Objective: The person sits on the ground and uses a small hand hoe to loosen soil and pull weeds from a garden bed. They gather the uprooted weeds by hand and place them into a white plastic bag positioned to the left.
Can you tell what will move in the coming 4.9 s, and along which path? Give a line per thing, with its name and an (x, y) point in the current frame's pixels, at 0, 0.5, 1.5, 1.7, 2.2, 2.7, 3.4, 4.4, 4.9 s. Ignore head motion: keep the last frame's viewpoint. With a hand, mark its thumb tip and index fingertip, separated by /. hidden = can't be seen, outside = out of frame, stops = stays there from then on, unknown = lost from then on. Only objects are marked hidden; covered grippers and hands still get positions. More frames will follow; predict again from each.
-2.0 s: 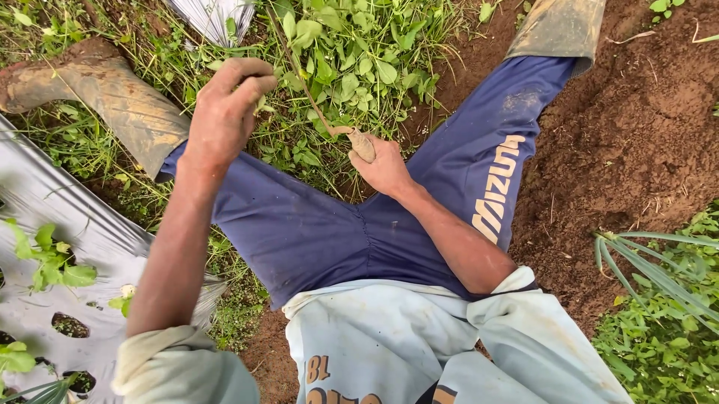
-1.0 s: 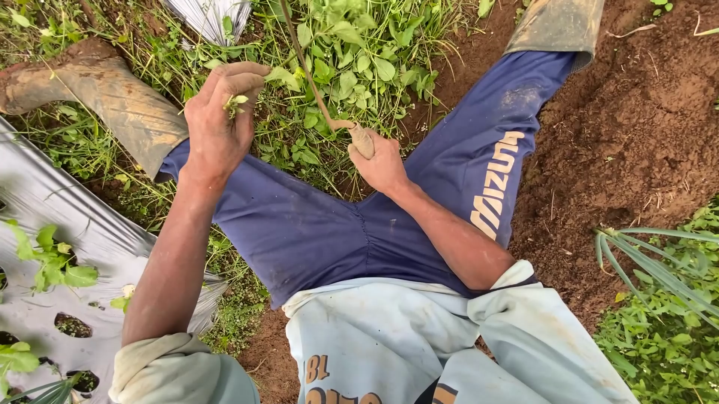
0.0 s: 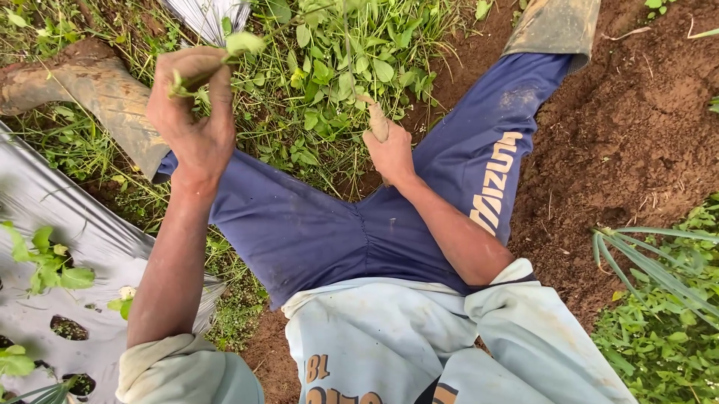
small hand hoe with wooden handle: (354, 84) (319, 101) (345, 94) (357, 87) (372, 81) (341, 101) (371, 85) (357, 85) (366, 66)
long weed stem with small pale leaves: (225, 56) (217, 59) (213, 70) (210, 72) (192, 60) (187, 79) (242, 16) (222, 80) (220, 76)
left hand: (229, 63)/(222, 60) (219, 60)/(202, 59) (212, 75)/(195, 77) (207, 75)/(189, 75) (181, 69)/(159, 63) (188, 84)/(178, 77) (253, 16)/(242, 9) (216, 87)/(219, 79) (220, 83)/(217, 75)
right hand: (369, 135)/(373, 141) (352, 145)/(355, 147) (363, 143)/(368, 149) (366, 139)/(370, 145) (373, 132)/(375, 137) (362, 149)/(365, 149) (377, 135)/(379, 139) (365, 134)/(368, 140) (374, 115)/(378, 124)

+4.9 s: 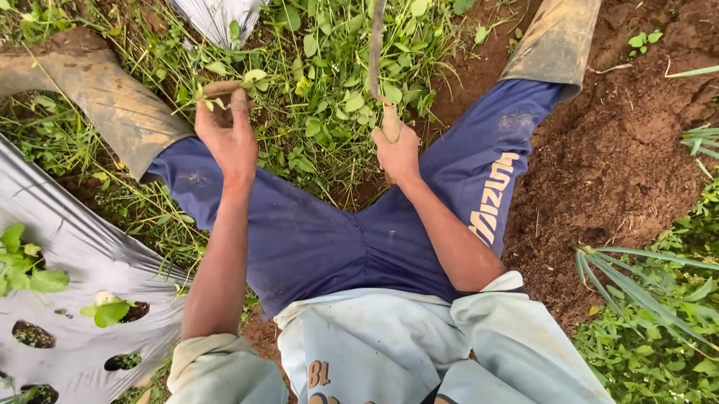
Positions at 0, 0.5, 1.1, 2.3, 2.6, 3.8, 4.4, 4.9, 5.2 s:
small hand hoe with wooden handle: (374, 84) (390, 86) (390, 96) (387, 91) (388, 93) (354, 84) (364, 88) (380, 95) (377, 94)
long weed stem with small pale leaves: (238, 85) (10, 162) hidden hidden hidden hidden hidden hidden hidden
weed stalk with broad leaves: hidden hidden hidden outside (260, 6) (305, 86) (293, 83) (251, 60) hidden
left hand: (238, 91)/(236, 84) (18, 163)/(5, 156) (208, 136)/(201, 123) (294, 15)/outside (269, 22)/(271, 25) (303, 90)/(315, 83) (294, 86)/(300, 78) (266, 65)/(262, 40) (264, 58)/(281, 44)
right hand: (379, 131)/(382, 140) (386, 134)/(387, 138) (383, 139)/(382, 142) (381, 132)/(379, 137) (384, 137)/(382, 139) (375, 132)/(375, 125) (384, 128)/(386, 125) (381, 137)/(380, 140) (377, 134)/(379, 142)

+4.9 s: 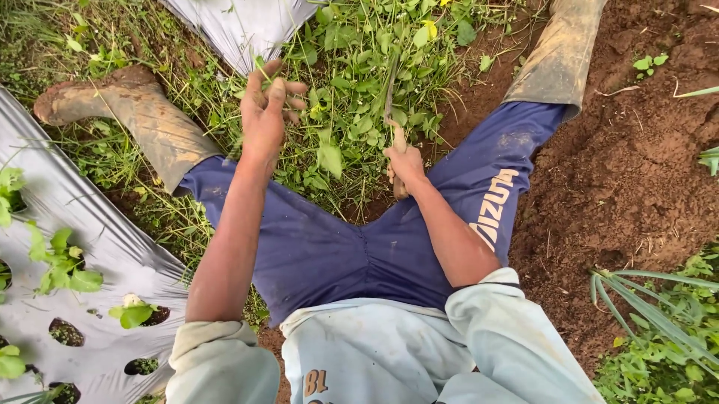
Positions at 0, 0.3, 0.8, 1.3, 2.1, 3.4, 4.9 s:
thin green weed stalk: hidden hidden hidden hidden (365, 128) (311, 43) hidden
left hand: (280, 80)/(278, 60) (277, 73)/(294, 62) (324, 128)/(330, 122) (361, 141)/(356, 130) (361, 138)/(359, 127) (295, 47)/(295, 37) (128, 204)/(126, 197)

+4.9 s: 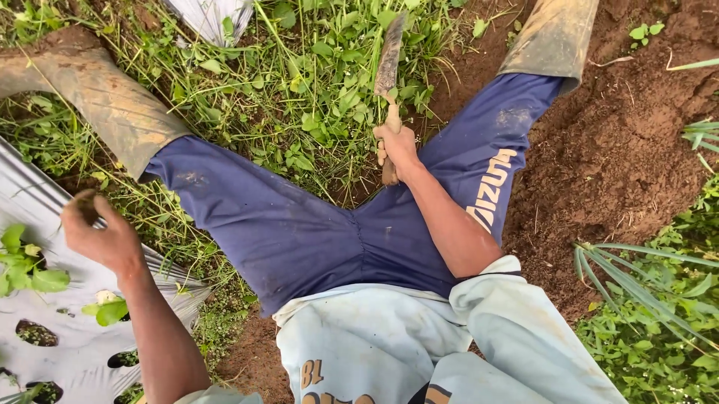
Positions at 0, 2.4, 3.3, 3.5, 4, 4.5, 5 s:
small hand hoe with wooden handle: (385, 89) (418, 64) (322, 97) (333, 82) (331, 86) (343, 74) (364, 69)
long leafy weed stem: hidden outside (331, 25) (332, 26) (331, 28) (331, 23) (310, 0)
left hand: (98, 197)/(94, 190) outside (286, 47)/(280, 44) (288, 47)/(278, 43) (290, 50)/(279, 53) (289, 51)/(276, 59) (249, 25)/(233, 24)
right hand: (378, 132)/(380, 135) (402, 108)/(401, 109) (356, 139)/(363, 129) (363, 134)/(369, 121) (360, 131)/(364, 118) (363, 126)/(366, 125) (379, 118)/(385, 119)

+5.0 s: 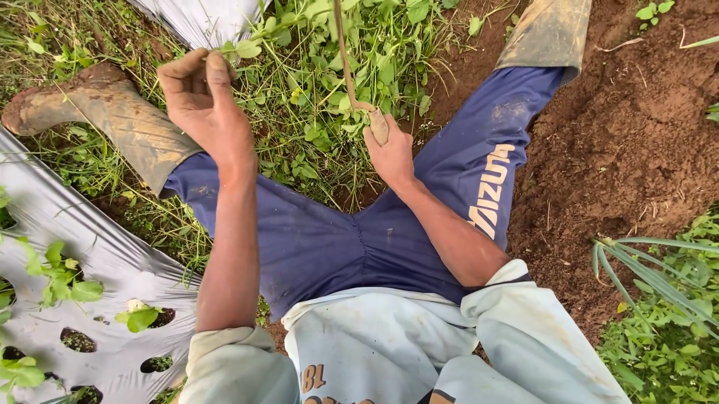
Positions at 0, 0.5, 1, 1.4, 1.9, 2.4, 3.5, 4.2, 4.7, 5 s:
small hand hoe with wooden handle: (349, 84) (335, 91) (329, 104) (311, 117) (321, 106) (363, 88) (333, 96) (359, 107) (362, 90) (361, 84)
long leafy weed stem: (275, 27) (281, 38) (286, 38) (291, 45) (273, 52) (257, 57) (271, 62) (233, 77) (218, 73) (218, 76)
left hand: (220, 56)/(205, 56) (239, 58)/(222, 54) (255, 62)/(250, 59) (259, 72)/(252, 70) (234, 72)/(228, 69) (209, 77)/(198, 76) (217, 91)/(196, 89) (165, 103)/(142, 109) (142, 96)/(126, 100) (130, 101)/(110, 101)
right hand: (369, 130)/(375, 131) (362, 136)/(368, 131) (357, 139)/(363, 128) (350, 149)/(354, 139) (357, 144)/(362, 134) (373, 127)/(377, 124) (362, 149)/(361, 133) (374, 145)/(374, 135) (377, 136)/(381, 125) (373, 137)/(375, 134)

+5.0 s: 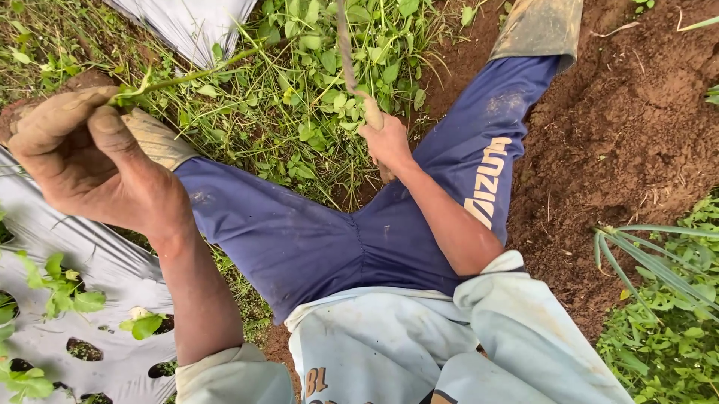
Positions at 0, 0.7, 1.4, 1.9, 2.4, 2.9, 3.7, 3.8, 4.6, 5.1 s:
small hand hoe with wooden handle: (349, 79) (357, 86) (361, 81) (338, 111) (351, 79) (354, 60) (348, 67) (348, 56) (400, 55) (410, 67)
long leafy weed stem: (197, 75) (239, 50) (207, 38) (240, 55) (251, 59) (259, 52) hidden hidden hidden hidden
left hand: (105, 104)/(83, 106) (171, 80)/(154, 85) (148, 86)/(133, 91) (196, 88)/(175, 85) (216, 80)/(205, 78) (235, 70)/(230, 67) (266, 79)/(260, 78) (273, 87)/(268, 85) (337, 109)/(331, 106) (355, 28)/(357, 21)
right hand: (364, 132)/(365, 129) (365, 123)/(365, 102) (370, 124)/(370, 101) (355, 138)/(361, 128) (367, 128)/(370, 112) (368, 99)/(373, 91) (367, 108)/(367, 114) (358, 95)/(361, 101) (393, 107)/(394, 111) (401, 115)/(407, 119)

